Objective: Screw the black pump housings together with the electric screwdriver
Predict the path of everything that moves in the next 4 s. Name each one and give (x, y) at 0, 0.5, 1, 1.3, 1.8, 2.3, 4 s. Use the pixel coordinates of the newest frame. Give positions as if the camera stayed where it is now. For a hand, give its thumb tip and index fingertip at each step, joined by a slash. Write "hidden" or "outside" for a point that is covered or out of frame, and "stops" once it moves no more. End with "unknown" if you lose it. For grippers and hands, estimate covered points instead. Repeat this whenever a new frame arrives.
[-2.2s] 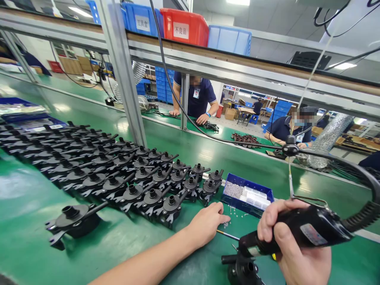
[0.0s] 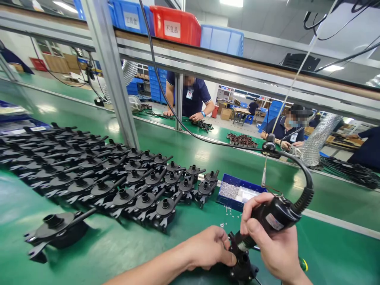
black electric screwdriver: (268, 222) (285, 226) (276, 225) (276, 224) (275, 224) (276, 227) (271, 228)
left hand: (237, 266)/(227, 251) (218, 263)/(225, 237) (226, 224)/(224, 229) (226, 225)/(228, 222) (223, 239)/(224, 245) (226, 249)/(226, 249) unknown
right hand: (249, 216)/(253, 205) (265, 214)/(270, 203) (256, 214)/(259, 203) (256, 214)/(260, 201) (255, 216)/(259, 204) (252, 221)/(257, 207) (290, 233)/(257, 200)

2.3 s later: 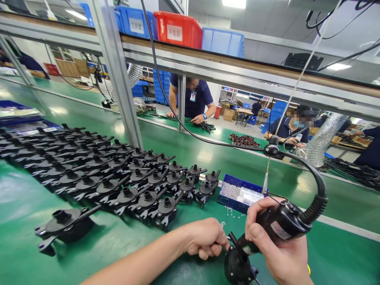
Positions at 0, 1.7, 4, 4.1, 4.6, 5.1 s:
black electric screwdriver: (274, 227) (268, 228) (263, 224) (263, 225) (291, 232) (264, 234)
right hand: (250, 221)/(255, 207) (288, 233)/(255, 200) (241, 214)/(247, 201) (240, 216)/(247, 202) (274, 222)/(274, 212) (247, 235)/(246, 226)

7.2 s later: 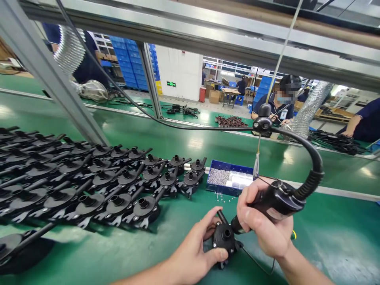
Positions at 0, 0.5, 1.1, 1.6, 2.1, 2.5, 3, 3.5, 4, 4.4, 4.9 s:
black electric screwdriver: (268, 207) (292, 226) (277, 239) (267, 239) (257, 219) (260, 217) (256, 221) (256, 245) (250, 246) (288, 210) (252, 189)
black pump housing: (224, 239) (225, 239) (225, 239) (229, 248) (236, 258) (233, 257) (232, 256) (229, 247) (225, 252) (232, 250) (215, 226)
left hand: (229, 255)/(222, 207) (230, 257)/(224, 208) (232, 257)/(223, 209) (237, 275)/(227, 214) outside/(239, 229) outside/(237, 230) outside/(238, 229) (238, 270)/(234, 218) (243, 279)/(239, 220) outside/(228, 216) (218, 229)/(201, 201)
right hand: (243, 204)/(249, 203) (258, 227)/(263, 218) (245, 265)/(255, 250) (244, 222)/(249, 215) (233, 215)/(240, 211) (237, 218)/(246, 215) (235, 208)/(244, 208) (234, 239)/(243, 227) (225, 239)/(234, 235) (268, 190)/(282, 183) (236, 177)/(240, 167)

